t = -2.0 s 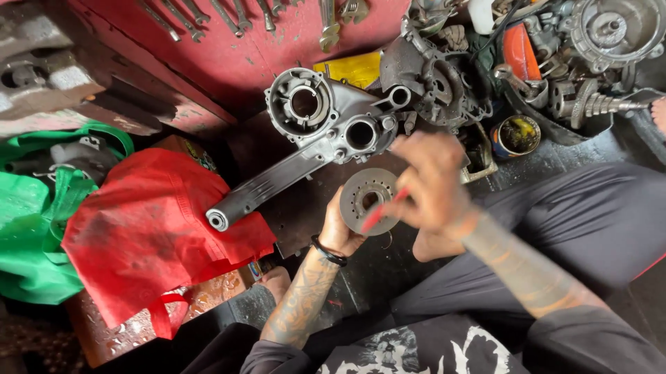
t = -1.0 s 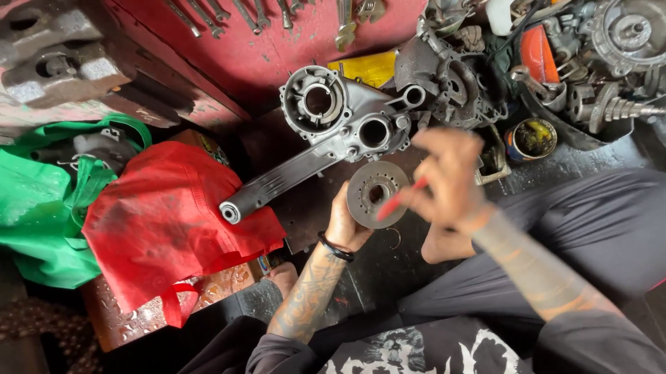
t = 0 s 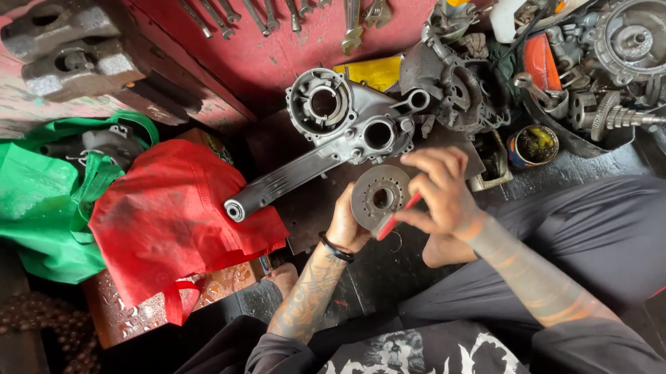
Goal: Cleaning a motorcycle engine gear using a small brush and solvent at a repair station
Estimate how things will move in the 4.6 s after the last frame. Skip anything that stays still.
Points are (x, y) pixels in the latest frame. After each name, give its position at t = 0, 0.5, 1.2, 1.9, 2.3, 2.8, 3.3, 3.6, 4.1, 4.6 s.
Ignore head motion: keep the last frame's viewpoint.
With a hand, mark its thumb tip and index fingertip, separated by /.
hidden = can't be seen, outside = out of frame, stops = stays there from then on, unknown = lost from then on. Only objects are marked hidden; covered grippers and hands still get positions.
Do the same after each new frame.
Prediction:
small red-handled brush: (398, 216) (436, 143) (427, 146) (442, 139) (417, 171) (405, 182) (405, 185) (410, 189) (402, 196) (413, 187)
left hand: (364, 166)/(370, 187) (370, 170)/(372, 196) (362, 173)/(368, 199) (370, 197)/(390, 173) (366, 204)/(370, 169) (392, 204)/(384, 164) (383, 209)/(381, 171) (388, 215)/(386, 177) (382, 213)/(378, 175) (368, 208)/(366, 166)
right hand: (387, 211)/(413, 194) (439, 134)/(469, 135) (429, 138)/(459, 135) (446, 131)/(473, 132) (412, 165)/(444, 158) (411, 186)/(414, 177) (415, 185)/(419, 183) (417, 188)/(416, 185) (412, 203)/(412, 206) (421, 179)/(436, 183)

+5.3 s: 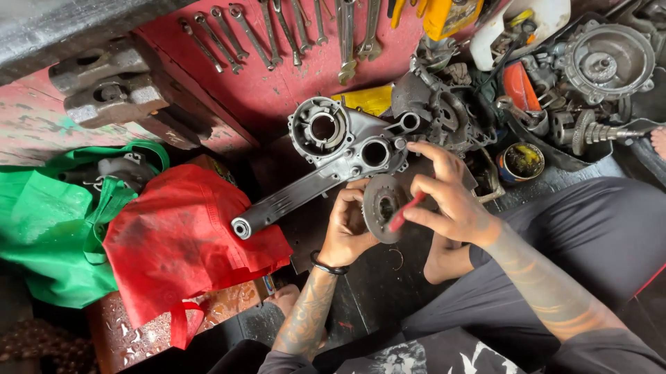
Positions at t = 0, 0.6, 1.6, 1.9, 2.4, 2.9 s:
small red-handled brush: (406, 212) (415, 208) (419, 195) (431, 168) (407, 186) (426, 182)
left hand: (386, 234)/(364, 203) (393, 241)/(370, 210) (396, 247)/(372, 214) (395, 247)/(372, 215) (388, 244)/(368, 207) (379, 235)/(386, 194)
right hand: (402, 214)/(420, 202) (411, 211)/(433, 195) (426, 185)/(440, 184) (439, 161)/(452, 163) (413, 178)/(427, 180) (431, 170)/(450, 172)

